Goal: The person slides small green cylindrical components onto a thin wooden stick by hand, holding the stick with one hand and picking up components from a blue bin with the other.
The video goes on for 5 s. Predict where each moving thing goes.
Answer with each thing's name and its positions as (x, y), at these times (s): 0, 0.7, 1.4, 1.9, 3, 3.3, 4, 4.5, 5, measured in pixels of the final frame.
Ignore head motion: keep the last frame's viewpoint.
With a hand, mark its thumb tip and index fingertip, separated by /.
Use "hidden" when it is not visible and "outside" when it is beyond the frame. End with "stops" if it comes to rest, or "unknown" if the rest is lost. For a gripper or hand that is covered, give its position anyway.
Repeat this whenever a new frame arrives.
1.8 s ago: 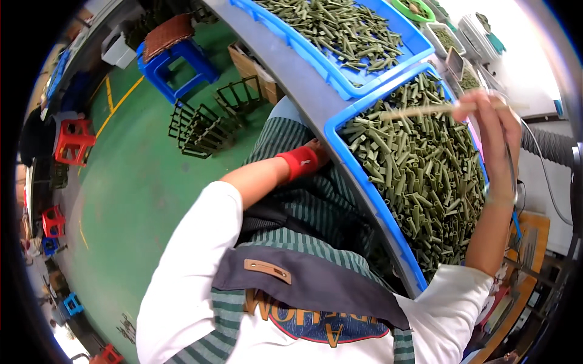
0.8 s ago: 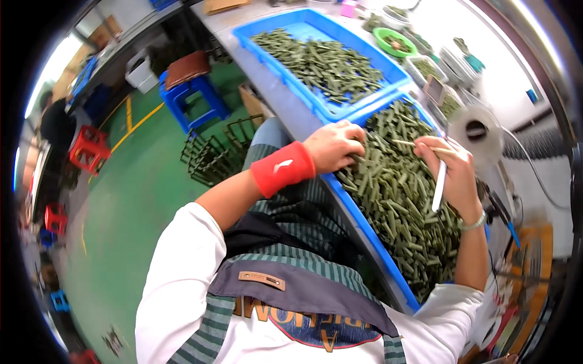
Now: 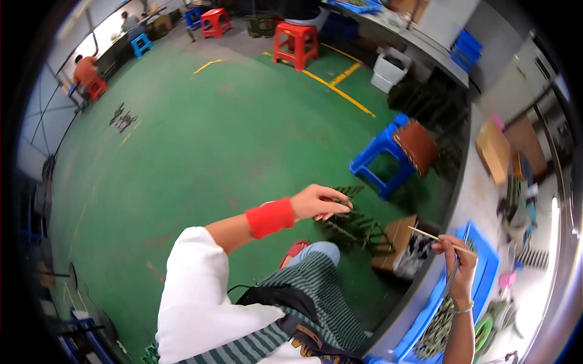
thin wooden stick: (441, 240) (308, 126) (235, 22) (179, 5) (154, 10) (146, 14) (156, 6) (160, 3) outside
flat pointed metal tool: (453, 271) (337, 128) (253, 19) outside (162, 7) (153, 9) (162, 4) (166, 1) outside
handful of small green tubes: (341, 204) (103, 189) (150, 20) (151, 22) (144, 14) (137, 20) (150, 7) (155, 5) outside
left hand: (344, 210)/(348, 208) (97, 188)/(99, 183) (151, 19)/(153, 19) (151, 22)/(153, 21) (145, 13)/(145, 14) (137, 19)/(137, 20) (152, 7)/(152, 7) (155, 5)/(156, 5) outside
right hand: (444, 243)/(441, 238) (324, 116)/(314, 122) (246, 17)/(239, 21) outside/(182, 3) (158, 9)/(158, 10) (149, 10)/(150, 12) (159, 6)/(159, 6) (163, 1)/(164, 2) outside

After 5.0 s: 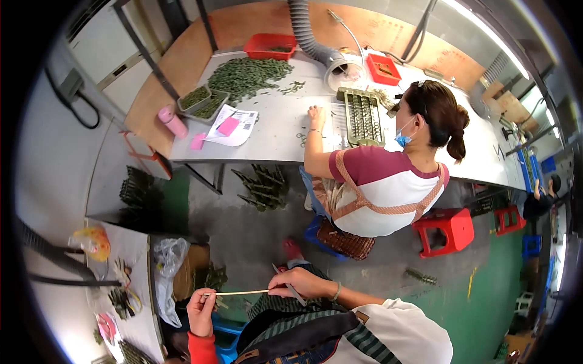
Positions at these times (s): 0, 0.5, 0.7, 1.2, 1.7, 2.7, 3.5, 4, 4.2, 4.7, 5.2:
thin wooden stick: (248, 292) (223, 229) (223, 217) (226, 211) (227, 209) (219, 225) (213, 252) (219, 306) (227, 334) (233, 343) (223, 313)
flat pointed metal tool: (291, 288) (265, 227) (265, 218) (264, 216) (266, 213) (261, 220) (245, 218) (242, 271) (244, 305) (245, 323) (237, 289)
handful of small green tubes: (217, 302) (188, 241) (190, 227) (196, 217) (197, 217) (192, 237) (200, 265) (210, 323) (219, 350) (224, 359) (217, 328)
left hand: (213, 295)/(213, 292) (181, 229)/(183, 228) (185, 216)/(186, 214) (192, 210)/(192, 205) (195, 212)/(195, 205) (191, 229)/(193, 226) (196, 263)/(196, 260) (205, 323)/(202, 317) (214, 350)/(213, 346) (221, 359)/(220, 355) (211, 327)/(213, 324)
right hand: (272, 294)/(273, 291) (244, 228)/(244, 228) (245, 216)/(244, 217) (247, 213)/(245, 213) (248, 210)/(248, 212) (243, 223)/(244, 226) (236, 239)/(237, 239) (236, 289)/(237, 287) (244, 320)/(244, 317) (244, 336)/(242, 332) (237, 304)/(235, 301)

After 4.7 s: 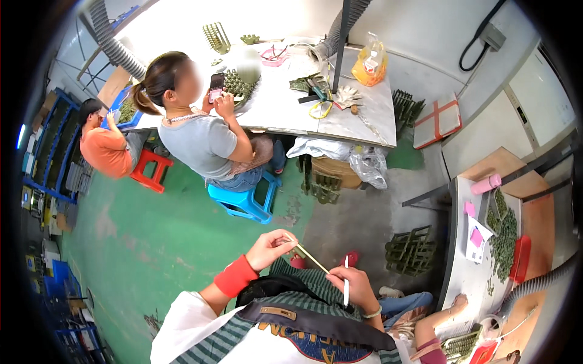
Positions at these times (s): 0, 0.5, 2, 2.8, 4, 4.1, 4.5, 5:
thin wooden stick: (318, 264) (354, 257) (402, 264) (401, 263) (388, 265) (385, 262) (368, 254) (401, 259)
flat pointed metal tool: (346, 283) (380, 276) (390, 288) (391, 290) (405, 283) (403, 280) (399, 283) (393, 287)
handful of small green tubes: (293, 248) (335, 247) (404, 247) (399, 250) (381, 260) (378, 258) (344, 246) (391, 235)
left hand: (294, 244)/(297, 242) (337, 241)/(338, 241) (412, 242)/(410, 242) (404, 243)/(405, 244) (385, 252)/(386, 249) (382, 250)/(383, 248) (348, 237)/(349, 238) (397, 225)/(397, 226)
right hand: (328, 278)/(331, 275) (364, 274)/(365, 271) (394, 280)/(394, 279) (394, 281)/(394, 281) (392, 283)/(392, 279) (391, 281)/(391, 277) (374, 263)/(374, 263) (395, 275)/(395, 275)

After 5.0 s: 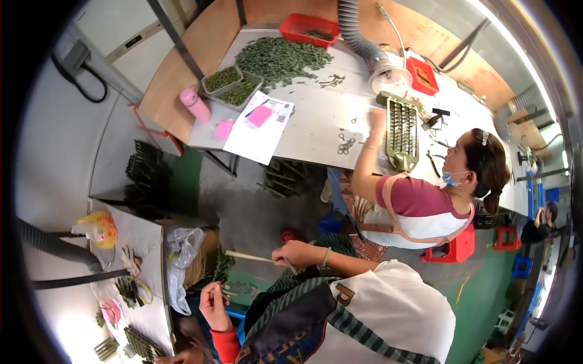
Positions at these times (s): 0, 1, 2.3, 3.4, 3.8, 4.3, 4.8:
thin wooden stick: (260, 258) (253, 296) (249, 328) outside outside outside outside
flat pointed metal tool: (291, 267) (270, 276) hidden hidden outside outside outside
handful of small green tubes: (226, 293) (239, 319) outside outside outside outside outside
left hand: (216, 287)/(218, 284) (239, 316)/(236, 311) outside outside outside outside outside
right hand: (277, 266)/(278, 264) (267, 289)/(263, 289) (263, 332)/(265, 329) outside outside outside outside

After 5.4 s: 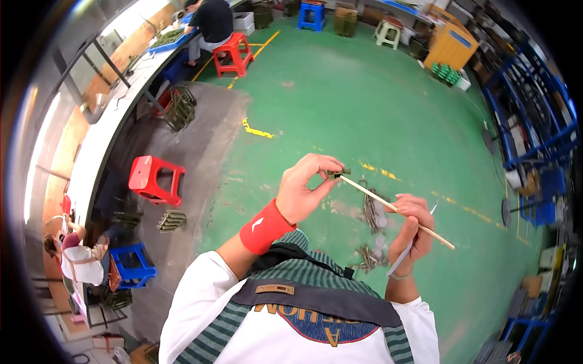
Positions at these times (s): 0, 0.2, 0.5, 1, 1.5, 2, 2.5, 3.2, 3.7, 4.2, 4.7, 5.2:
thin wooden stick: (397, 211) (369, 103) (352, 40) outside outside outside outside outside outside outside outside outside
flat pointed metal tool: (410, 244) (385, 121) (364, 42) (375, 1) outside outside outside outside outside outside outside outside
handful of small green tubes: (336, 173) (327, 99) (337, 44) (355, 11) outside outside outside outside outside outside stops
left hand: (332, 180)/(337, 168) (325, 106)/(327, 93) (334, 49)/(337, 40) (353, 13)/(354, 9) (369, 0)/outside outside outside outside outside outside stops
right hand: (407, 214)/(400, 209) (371, 103)/(370, 101) (347, 42)/(349, 35) outside outside outside outside outside outside outside outside outside

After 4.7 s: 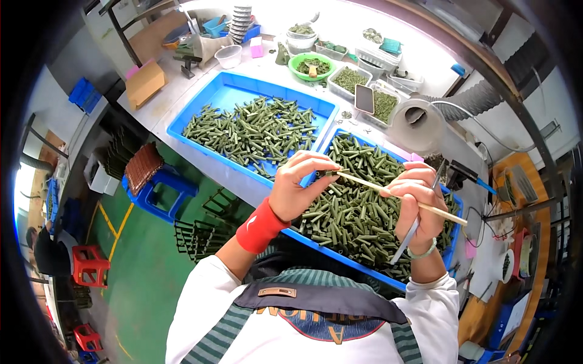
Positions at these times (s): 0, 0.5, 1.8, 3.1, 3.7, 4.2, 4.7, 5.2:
thin wooden stick: (402, 197) (389, 222) (404, 217) (405, 219) (406, 215) (398, 218) (401, 221) (403, 217)
flat pointed metal tool: (417, 218) (399, 237) (421, 235) (420, 233) (420, 239) (411, 233) (418, 240) (417, 239)
handful of small green tubes: (330, 171) (335, 186) (343, 161) (347, 166) (341, 163) (343, 161) (342, 164) (345, 168)
left hand: (332, 181)/(335, 169) (332, 191)/(339, 182) (337, 165)/(339, 159) (342, 171)/(347, 168) (337, 168)/(344, 164) (337, 167)/(342, 160) (336, 168)/(341, 161) (338, 174)/(348, 166)
right hand: (395, 191)/(393, 189) (376, 215)/(378, 211) (406, 220)/(403, 209) (398, 217)/(402, 208) (411, 212)/(400, 207) (389, 213)/(392, 209) (404, 224)/(400, 214) (403, 216)/(399, 209)

